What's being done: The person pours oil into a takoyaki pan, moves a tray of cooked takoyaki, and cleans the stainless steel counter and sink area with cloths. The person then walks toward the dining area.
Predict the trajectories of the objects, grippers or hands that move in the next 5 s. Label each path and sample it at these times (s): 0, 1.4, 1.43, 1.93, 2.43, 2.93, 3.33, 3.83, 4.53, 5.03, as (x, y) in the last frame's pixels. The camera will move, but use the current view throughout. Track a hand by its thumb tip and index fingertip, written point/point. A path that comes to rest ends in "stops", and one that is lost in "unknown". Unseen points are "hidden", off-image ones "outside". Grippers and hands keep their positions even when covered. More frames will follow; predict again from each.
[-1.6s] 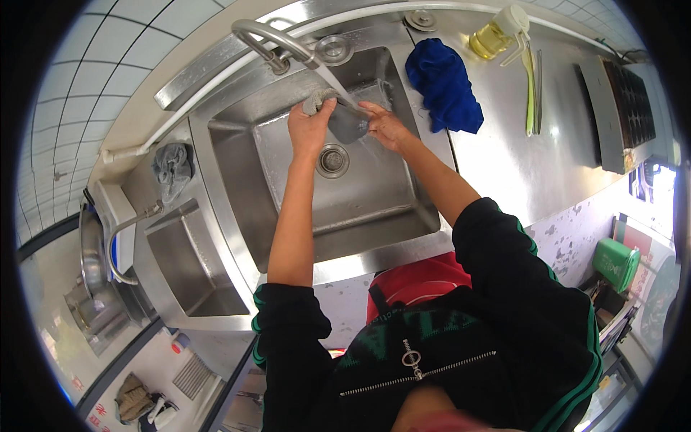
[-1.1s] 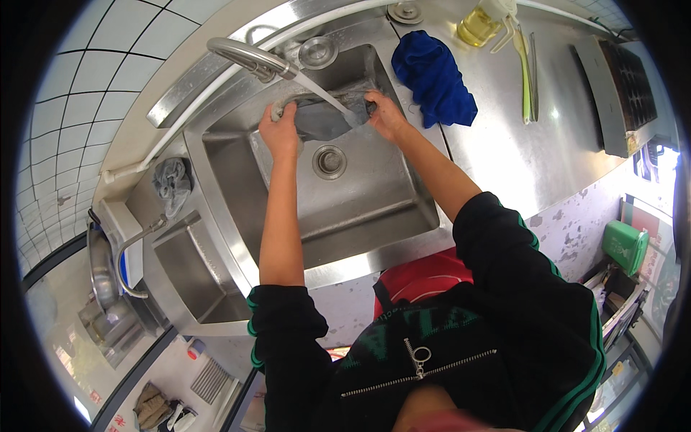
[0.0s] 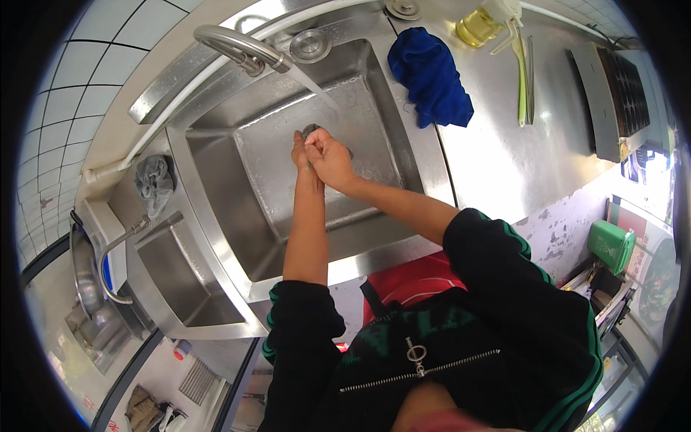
small gray dishcloth: (310, 133) (332, 138) (329, 137) (317, 126) (317, 141) (326, 143) (329, 142) (326, 115) (328, 130) (323, 159)
left hand: (300, 129)/(319, 126) (301, 135)/(317, 137) (300, 133)/(318, 132) (316, 136)/(327, 125) (295, 139)/(305, 129) (318, 145)/(317, 132) (308, 129)/(315, 114) (323, 113)/(320, 96) (274, 125)/(277, 123) (311, 137)/(327, 121)
right hand: (315, 131)/(318, 130) (337, 121)/(337, 119) (332, 130)/(334, 128) (305, 139)/(307, 125) (320, 118)/(313, 124) (318, 117)/(317, 113) (326, 124)/(322, 120) (325, 103)/(318, 109) (355, 100)/(349, 110) (313, 154)/(306, 128)

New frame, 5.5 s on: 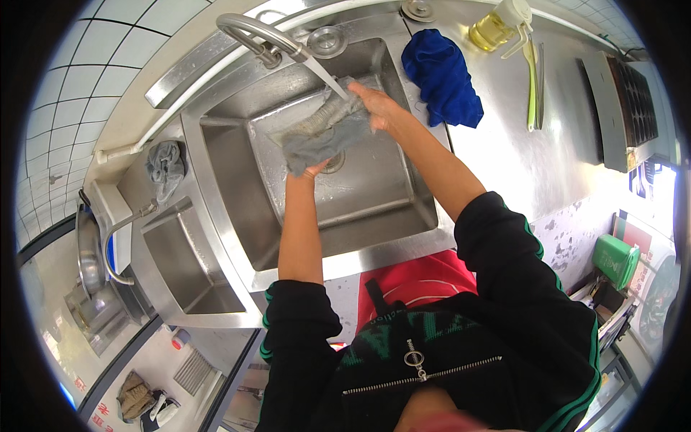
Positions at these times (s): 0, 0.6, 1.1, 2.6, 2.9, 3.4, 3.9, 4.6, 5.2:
small gray dishcloth: (324, 132) (327, 116) (319, 126) (346, 106) (335, 116) (345, 122) (333, 107) (345, 98) (339, 117)
left hand: (302, 129)/(323, 121) (316, 122)/(328, 116) (306, 113)/(318, 110) (315, 109)/(341, 109) (323, 112)/(342, 107) (326, 110)/(340, 103) (338, 99)/(332, 100) (346, 95)/(340, 95) (314, 107)/(328, 104)
right hand: (346, 83)/(336, 98) (325, 124)/(331, 116) (325, 130)/(328, 123) (349, 110)/(342, 102) (337, 118)/(342, 114) (349, 102)/(340, 90) (343, 90)/(337, 97) (343, 90)/(341, 96) (343, 108)/(331, 97)

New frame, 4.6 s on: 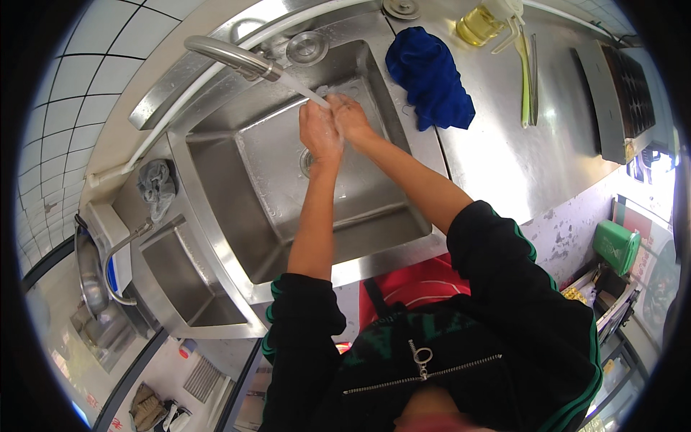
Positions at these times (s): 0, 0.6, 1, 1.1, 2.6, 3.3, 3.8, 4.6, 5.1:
small gray dishcloth: (330, 108) (326, 129) (331, 124) (294, 130) (324, 117) (332, 130) (318, 109) (323, 135) (316, 119)
left hand: (331, 106)/(325, 106) (300, 119)/(315, 114) (309, 113)/(322, 113) (309, 115)/(317, 114) (307, 113)/(307, 98) (309, 127)/(311, 125) (315, 107)/(309, 86) (279, 127)/(277, 113) (276, 125)/(271, 111)
right hand: (328, 100)/(327, 105) (328, 121)/(314, 111) (321, 107)/(315, 98) (308, 129)/(305, 111) (321, 114)/(317, 104) (333, 116)/(330, 98) (356, 119)/(345, 93) (345, 113)/(359, 102) (347, 90)/(346, 75)

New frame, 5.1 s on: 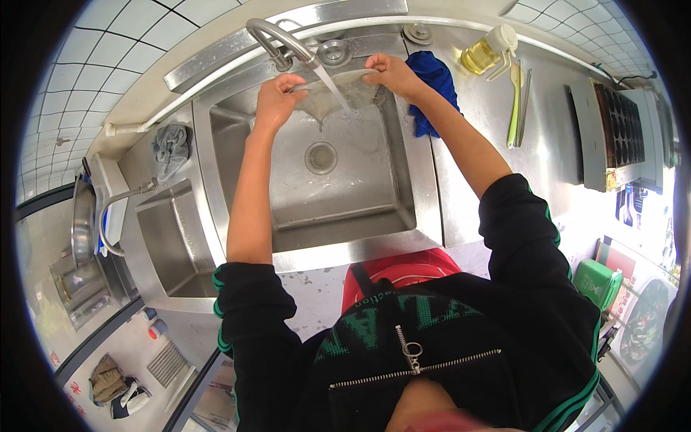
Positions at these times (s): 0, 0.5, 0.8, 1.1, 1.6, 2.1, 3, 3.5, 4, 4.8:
small gray dishcloth: (336, 96) (341, 119) (339, 123) (345, 125) (331, 119) (333, 125) (338, 112) (344, 124) (348, 140) (340, 142)
left hand: (305, 93)/(304, 83) (292, 94)/(290, 85) (315, 118)/(330, 112) (320, 112)/(336, 109) (297, 117)/(299, 112) (306, 137)/(309, 127) (309, 106)/(335, 99) (330, 117)/(344, 115) (355, 135)/(353, 140) (354, 135)/(344, 140)
right hand: (363, 79)/(364, 70) (341, 109)/(327, 105) (330, 96)/(328, 90) (353, 86)/(366, 79) (349, 103)/(336, 91) (338, 88)/(344, 85) (335, 96)/(329, 85) (347, 103)/(329, 108) (324, 124)/(315, 115) (348, 126)/(342, 121)

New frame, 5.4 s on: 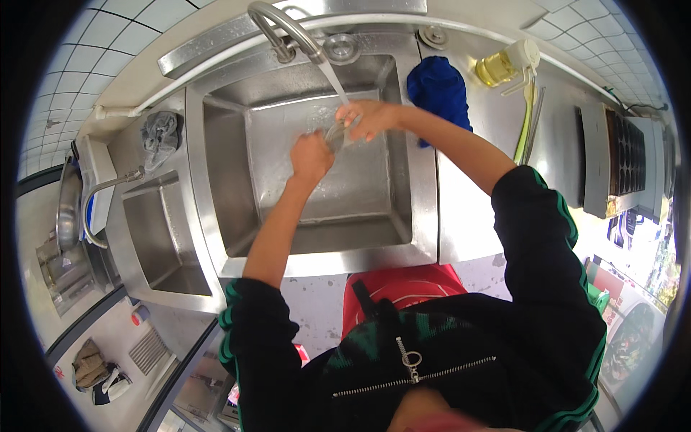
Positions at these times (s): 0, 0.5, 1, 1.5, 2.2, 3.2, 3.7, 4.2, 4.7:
small gray dishcloth: (335, 136) (273, 205) (267, 242) (157, 263) (119, 161) stops
gray mesh dishcloth: (161, 136) (161, 136) (161, 136) (161, 136) (160, 142) (149, 151) (177, 166) (200, 209) (166, 137)
left hand: (326, 151)/(321, 140) (247, 214)/(257, 211) (247, 261)/(248, 248) (141, 280)/(141, 269) (121, 209)/(122, 208) (106, 202)/(117, 190) (104, 224)/(110, 224) (139, 236)/(157, 224) (137, 157)/(136, 156)
right hand: (352, 126)/(343, 111) (292, 47)/(292, 54) (292, 46)/(290, 52) (362, 169)/(354, 166) (138, 143)/(135, 135) (96, 185)/(100, 185) (132, 202)/(135, 173) (145, 249)/(143, 232) (316, 152)/(328, 130)

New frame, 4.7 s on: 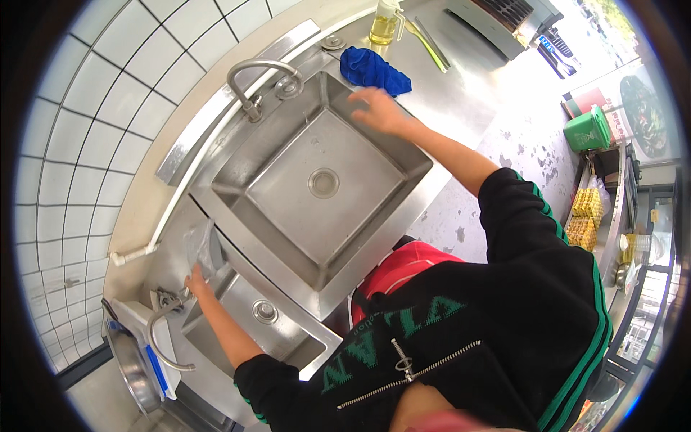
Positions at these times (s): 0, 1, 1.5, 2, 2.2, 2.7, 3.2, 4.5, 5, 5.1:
blue towel: (374, 71) (375, 62) (409, 65) (441, 50) (450, 40) (392, 95) (362, 136) (331, 128) (202, 233) (167, 230)
left hand: (192, 261)/(189, 266) (275, 72)/(273, 72) (358, 82)/(353, 83) (372, 116)/(375, 101) (380, 119)/(383, 89) (418, 48)/(429, 51) (302, 158)/(298, 143) (339, 205)/(338, 195) (158, 260)/(166, 245) (145, 268)/(148, 252)
right hand: (354, 117)/(351, 102) (385, 69)/(383, 49) (431, 29)/(408, 38) outside outside (462, 57)/(430, 70) (429, 84)/(426, 75) (342, 96)/(318, 94) (337, 139)/(326, 146) (352, 135)/(339, 140)

